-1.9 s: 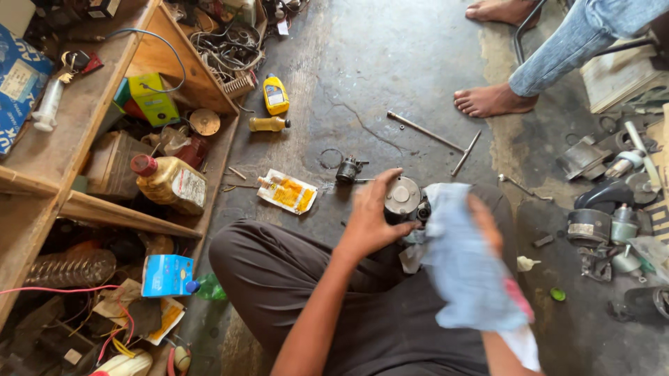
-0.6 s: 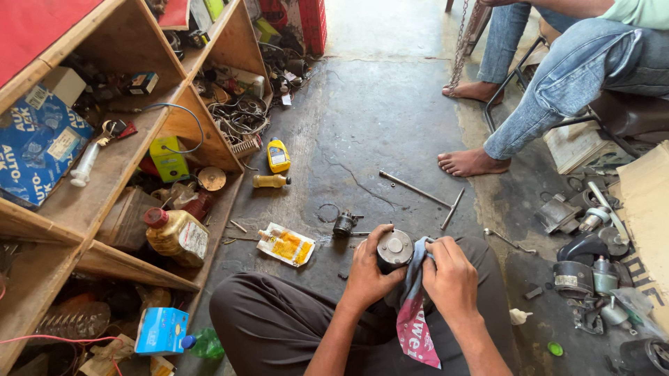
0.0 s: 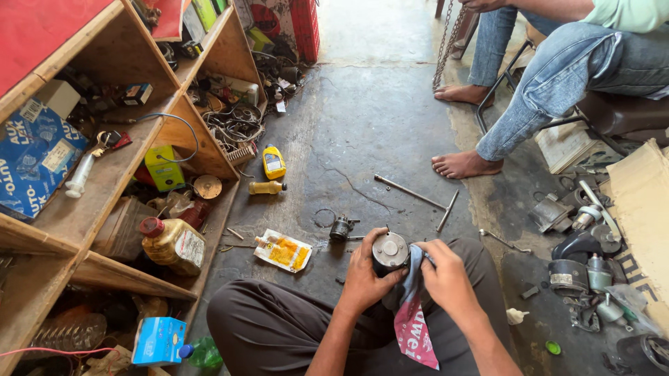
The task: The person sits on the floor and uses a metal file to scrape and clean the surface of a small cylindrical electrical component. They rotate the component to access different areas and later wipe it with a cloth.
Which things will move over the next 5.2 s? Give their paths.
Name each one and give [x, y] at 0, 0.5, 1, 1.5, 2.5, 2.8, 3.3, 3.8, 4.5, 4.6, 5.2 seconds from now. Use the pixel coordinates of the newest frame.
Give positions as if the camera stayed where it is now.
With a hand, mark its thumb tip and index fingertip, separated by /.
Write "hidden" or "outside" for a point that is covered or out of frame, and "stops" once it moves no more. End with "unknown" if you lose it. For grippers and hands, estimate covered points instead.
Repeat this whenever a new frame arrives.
blue and pink cloth rag: [414, 310] [428, 289] [425, 299] [429, 292] [424, 313] [425, 308] [424, 306] [422, 307] [422, 309] stops
cylindrical starter motor with silver cap: [390, 256] [390, 253] [397, 263] stops
left hand: [407, 273]/[382, 228] [406, 269]/[380, 225] [410, 259]/[415, 242] [420, 262]/[416, 248] [417, 262]/[415, 257] [425, 264]/[414, 257] [420, 263]/[413, 253] [423, 262]/[415, 254] stops
right hand: [424, 256]/[418, 245] [452, 257]/[451, 248] [435, 263]/[431, 246] [433, 259]/[429, 249] [430, 260]/[428, 254] [434, 259]/[431, 250] [435, 261]/[429, 250] [433, 261]/[429, 252] [436, 263]/[429, 251] stops

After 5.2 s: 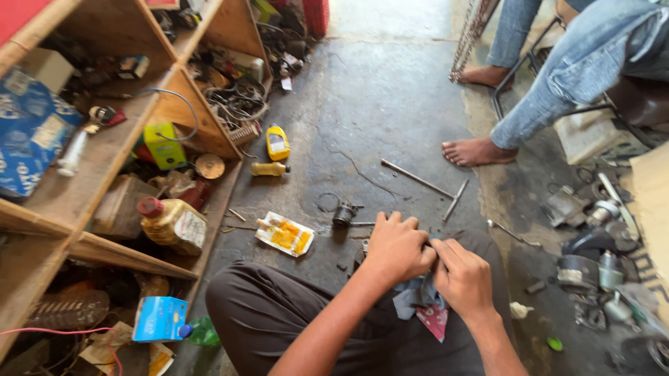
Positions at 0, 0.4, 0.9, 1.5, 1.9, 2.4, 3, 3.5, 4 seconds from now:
left hand: [429, 250]/[418, 245] [428, 254]/[415, 247] [426, 254]/[412, 245] [427, 259]/[414, 248] [424, 261]/[410, 247] [426, 254]/[419, 244] [417, 260]/[410, 247] stops
right hand: [440, 255]/[433, 240] [439, 256]/[432, 241] [436, 255]/[431, 241] [437, 254]/[433, 244] [435, 253]/[433, 244] [435, 257]/[432, 245] [432, 256]/[432, 250] [431, 254]/[433, 248] [423, 246]/[413, 255]

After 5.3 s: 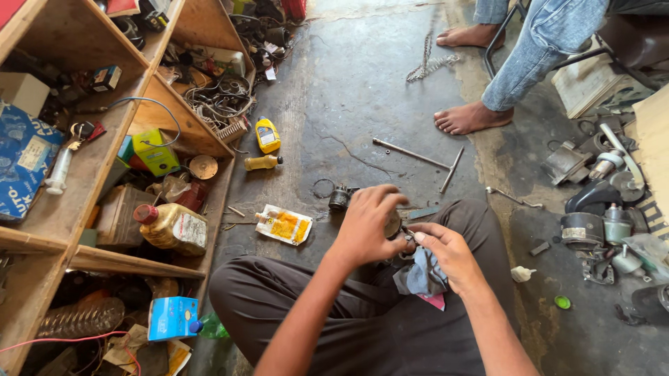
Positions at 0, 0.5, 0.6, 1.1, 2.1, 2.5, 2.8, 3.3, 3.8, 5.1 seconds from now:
blue and pink cloth rag: [423, 275] [425, 281] [425, 280] [424, 281] [422, 281] [422, 283] [421, 284] [427, 285] [421, 286] [422, 289]
left hand: [404, 240]/[400, 205] [405, 246]/[399, 239] [407, 246]/[402, 236] [407, 248]/[401, 242] [406, 242]/[411, 241] [408, 241]/[414, 243] [409, 241]/[414, 244] [407, 242]/[422, 237] [403, 239]/[408, 232] [404, 244]/[411, 236]
right hand: [421, 237]/[411, 232] [421, 238]/[423, 239] [420, 238]/[421, 239] [421, 239]/[418, 243] [420, 239]/[419, 245] [418, 240]/[419, 243] [416, 243]/[420, 245] [424, 243]/[420, 256] [415, 245]/[415, 247] [419, 244]/[418, 249]

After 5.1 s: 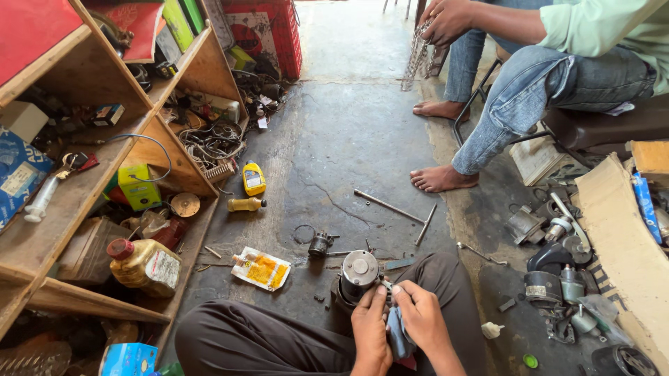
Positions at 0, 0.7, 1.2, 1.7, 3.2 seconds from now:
left hand: [382, 288]/[389, 280] [381, 285]/[387, 293] [382, 284]/[385, 293] [384, 293]/[378, 277] [389, 295]/[390, 276]

